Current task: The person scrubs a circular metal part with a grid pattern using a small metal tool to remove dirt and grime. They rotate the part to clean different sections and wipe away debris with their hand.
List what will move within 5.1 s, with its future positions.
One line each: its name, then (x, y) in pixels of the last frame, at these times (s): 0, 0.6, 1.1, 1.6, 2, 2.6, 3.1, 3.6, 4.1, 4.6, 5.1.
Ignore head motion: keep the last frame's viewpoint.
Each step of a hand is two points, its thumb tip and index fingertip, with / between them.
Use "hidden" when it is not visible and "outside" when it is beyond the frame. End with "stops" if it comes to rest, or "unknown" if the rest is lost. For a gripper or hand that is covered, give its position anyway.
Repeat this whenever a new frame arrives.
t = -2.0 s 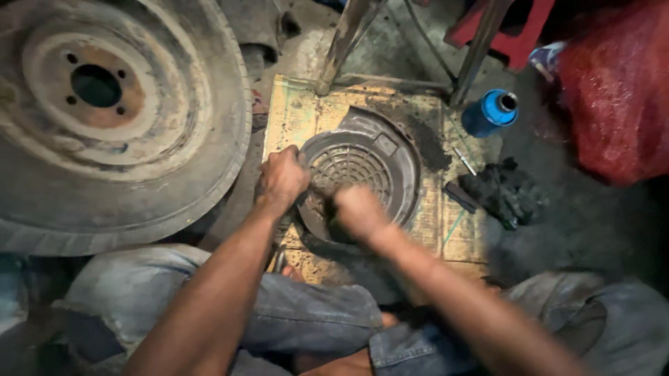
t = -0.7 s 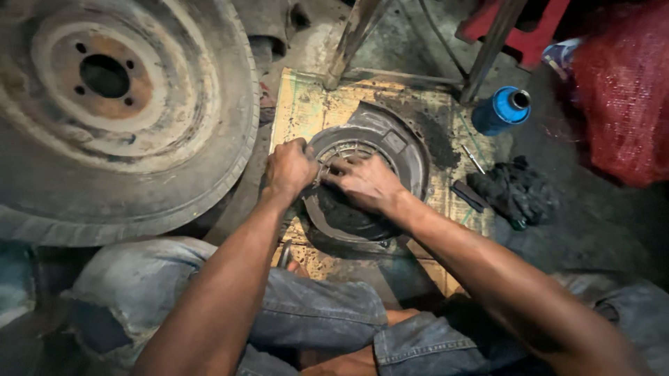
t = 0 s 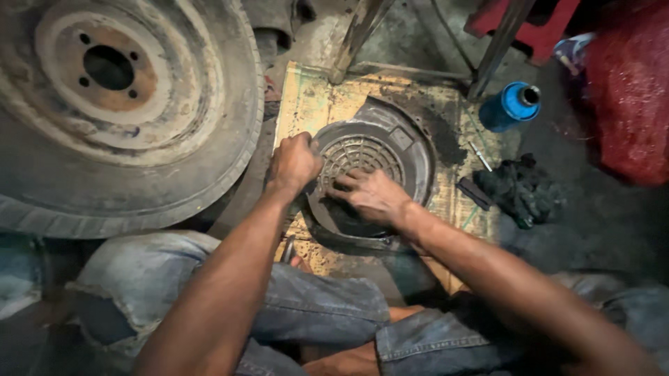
round metal cover with grid: (370, 173) (371, 173) (370, 172) (369, 174) (373, 175) (371, 176) (370, 174) (370, 173) (356, 183) stops
small metal scrubbing tool: hidden hidden hidden (353, 147) (351, 149) (340, 153) (341, 176) (363, 146) (347, 176) (325, 188) (339, 174)
left hand: (315, 144)/(311, 144) (316, 145)/(312, 144) (315, 144)/(310, 144) (314, 146)/(310, 146) (317, 149)/(312, 146) (315, 147)/(309, 146) (314, 148)/(310, 148) (313, 152)/(307, 151) (304, 158)/(290, 150) (305, 161)/(291, 156) (303, 165)/(292, 158)
right hand: (358, 202)/(330, 189) (359, 199)/(328, 193) (353, 188)/(327, 179) (375, 157)/(350, 142) (362, 163)/(353, 152) (350, 179)/(347, 171) (356, 182)/(343, 173) (358, 166)/(357, 160) (347, 186)/(346, 174) (337, 197)/(329, 179) (346, 188)/(343, 178)

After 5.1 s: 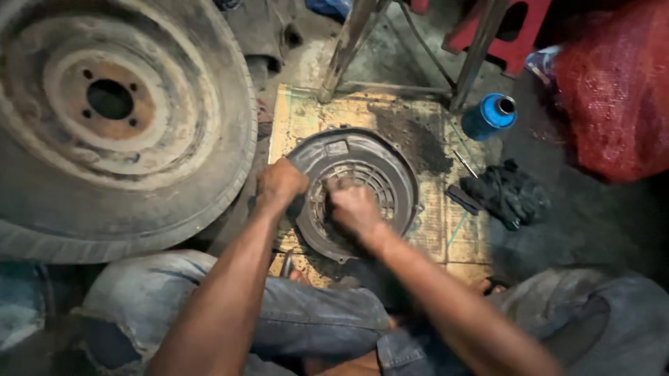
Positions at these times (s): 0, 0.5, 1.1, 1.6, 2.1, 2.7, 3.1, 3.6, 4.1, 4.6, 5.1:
small metal scrubbing tool: (332, 187) (367, 169) (362, 169) (364, 170) (366, 171) (350, 171) (346, 169) (331, 183) (326, 208) (344, 188) (374, 168)
left hand: (298, 179)/(287, 173) (299, 182)/(288, 176) (298, 189)/(291, 186) (301, 194)/(292, 184) (300, 147)/(289, 123) (297, 157)/(286, 151) (292, 159)/(284, 153) (292, 158)/(288, 154) (286, 157)/(287, 157) (288, 168)/(285, 160) (288, 195)/(282, 188)
right hand: (340, 200)/(337, 190) (359, 194)/(362, 179) (367, 179)/(364, 171) (341, 197)/(347, 193) (358, 179)/(365, 171) (350, 176)/(348, 173) (345, 177)/(344, 168) (340, 198)/(331, 187) (350, 220)/(323, 207) (353, 201)/(341, 183) (369, 185)/(375, 167)

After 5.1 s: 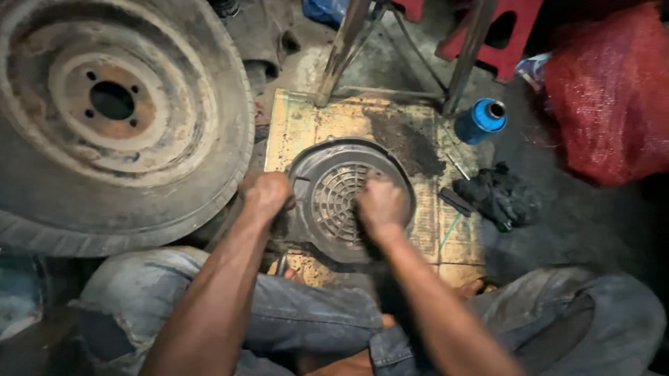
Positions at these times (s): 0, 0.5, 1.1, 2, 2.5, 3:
small metal scrubbing tool: (371, 175) (355, 192) (336, 212) (337, 209) (331, 210) (343, 213)
left hand: (286, 201)/(281, 195) (303, 162)/(300, 156) (301, 163)/(296, 156) (296, 164)/(298, 155) stops
right hand: (365, 192)/(372, 175) (346, 185)/(346, 181) (354, 178)/(355, 176) (347, 176)/(355, 178) (339, 179)/(344, 179) (335, 187)/(340, 186)

